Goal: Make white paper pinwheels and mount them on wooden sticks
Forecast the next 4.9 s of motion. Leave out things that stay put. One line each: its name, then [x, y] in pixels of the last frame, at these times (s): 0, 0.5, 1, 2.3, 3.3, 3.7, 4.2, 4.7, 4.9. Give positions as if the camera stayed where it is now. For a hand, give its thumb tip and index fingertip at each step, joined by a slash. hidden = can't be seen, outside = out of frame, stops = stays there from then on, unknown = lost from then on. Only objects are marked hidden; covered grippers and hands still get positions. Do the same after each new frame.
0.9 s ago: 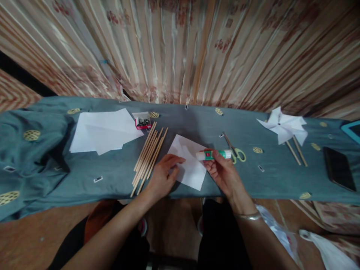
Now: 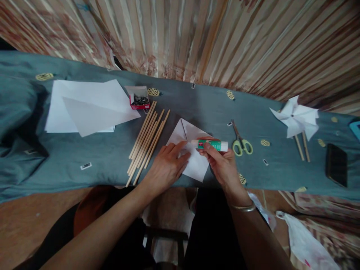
green and white glue stick: [211, 146] [211, 148] [209, 148] [201, 154] [197, 156] [198, 157] [198, 159] [201, 161] [202, 160]
right hand: [205, 144]/[205, 142] [209, 143]/[206, 143] [205, 145]/[205, 143] [192, 156]/[193, 145] [189, 157]/[187, 147] [188, 158]/[187, 148] [189, 160]/[187, 151] [190, 161]/[189, 152] [192, 161]/[191, 152]

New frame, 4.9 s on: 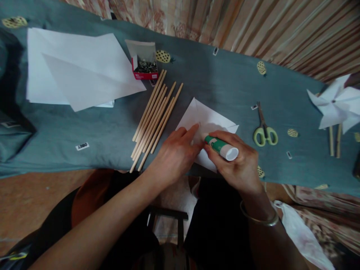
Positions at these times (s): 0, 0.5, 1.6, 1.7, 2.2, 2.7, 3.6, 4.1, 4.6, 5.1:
green and white glue stick: [221, 147] [222, 144] [217, 141] [224, 141] [243, 137] [220, 150] [182, 144] [111, 130] [105, 132] [105, 132]
left hand: [196, 150]/[201, 145] [196, 151]/[202, 146] [195, 150]/[198, 146] [196, 150]/[200, 146] [197, 149]/[204, 115] [194, 154]/[206, 120] [171, 153]/[175, 137] [110, 140]/[109, 124] [198, 172]/[204, 161] [199, 165]/[201, 160]
right hand: [207, 148]/[207, 137] [209, 145]/[209, 133] [203, 142]/[204, 132] [209, 141]/[210, 132] [255, 131]/[237, 131] [226, 151]/[220, 147] [206, 162]/[203, 150] [204, 179]/[209, 154] [205, 177]/[208, 157] [209, 173]/[211, 154]

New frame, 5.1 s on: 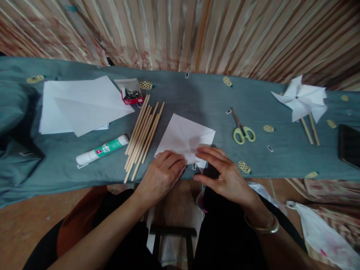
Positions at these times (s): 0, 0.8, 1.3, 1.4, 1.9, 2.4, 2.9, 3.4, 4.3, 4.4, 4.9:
left hand: [185, 168]/[187, 164] [184, 166]/[189, 160] [183, 163]/[188, 158] [183, 163]/[189, 158] [183, 163]/[188, 157] stops
right hand: [196, 175]/[195, 157] [192, 155]/[192, 156] [193, 154]/[191, 155] [193, 154]/[189, 155] [194, 154]/[189, 156] [194, 155]/[189, 156] [194, 155]/[188, 155] [193, 154]/[189, 154] [193, 155]/[183, 146] [192, 155]/[183, 146] [190, 154]/[183, 145]

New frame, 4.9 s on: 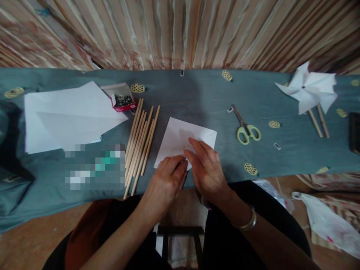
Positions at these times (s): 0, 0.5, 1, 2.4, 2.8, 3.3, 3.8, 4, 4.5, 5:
white paper square with diagonal cuts: [186, 144] [186, 144] [186, 147] [195, 150] [195, 147] [193, 145] stops
left hand: [186, 170]/[190, 162] [185, 172]/[190, 164] [183, 173]/[190, 160] [197, 179]/[199, 170] [194, 177]/[199, 169] [193, 179]/[201, 168] [194, 179]/[199, 170] stops
right hand: [192, 162]/[184, 152] [191, 163]/[181, 153] [208, 134]/[205, 121] [225, 171]/[209, 162] [215, 170]/[207, 163] [203, 159]/[200, 156] [203, 161]/[199, 156] [203, 161]/[198, 158] [203, 161]/[196, 158] [203, 162]/[193, 157]

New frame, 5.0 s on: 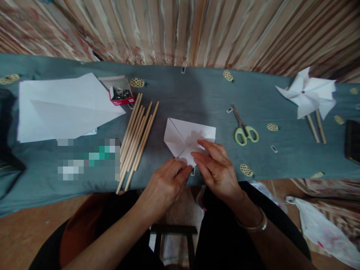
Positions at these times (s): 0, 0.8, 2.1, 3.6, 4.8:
white paper square with diagonal cuts: [189, 143] [189, 142] [192, 145] [194, 156] [192, 153]
left hand: [188, 175]/[193, 169] [187, 175]/[194, 169] [188, 176]/[194, 167] [197, 190]/[200, 176] [190, 187]/[202, 173]
right hand: [198, 161]/[189, 156] [196, 158]/[187, 152] [212, 133]/[206, 118] [217, 164]/[215, 152] [205, 168]/[199, 169]

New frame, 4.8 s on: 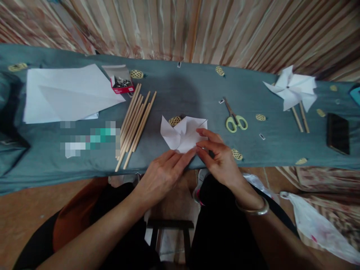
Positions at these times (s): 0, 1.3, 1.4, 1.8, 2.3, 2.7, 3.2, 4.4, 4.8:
left hand: [183, 166]/[194, 153] [186, 165]/[190, 160] [186, 165]/[190, 159] [186, 165]/[190, 160] [186, 165]/[189, 160] [185, 166]/[189, 161] [188, 166]/[189, 163] [171, 158]/[180, 150] [181, 169]/[189, 163]
right hand: [197, 149]/[192, 151] [192, 146]/[189, 149] [192, 146]/[189, 149] [192, 146]/[189, 150] [191, 149]/[181, 146] [188, 152]/[178, 146] [194, 148]/[182, 144] [215, 139]/[211, 132] [204, 157]/[197, 149]

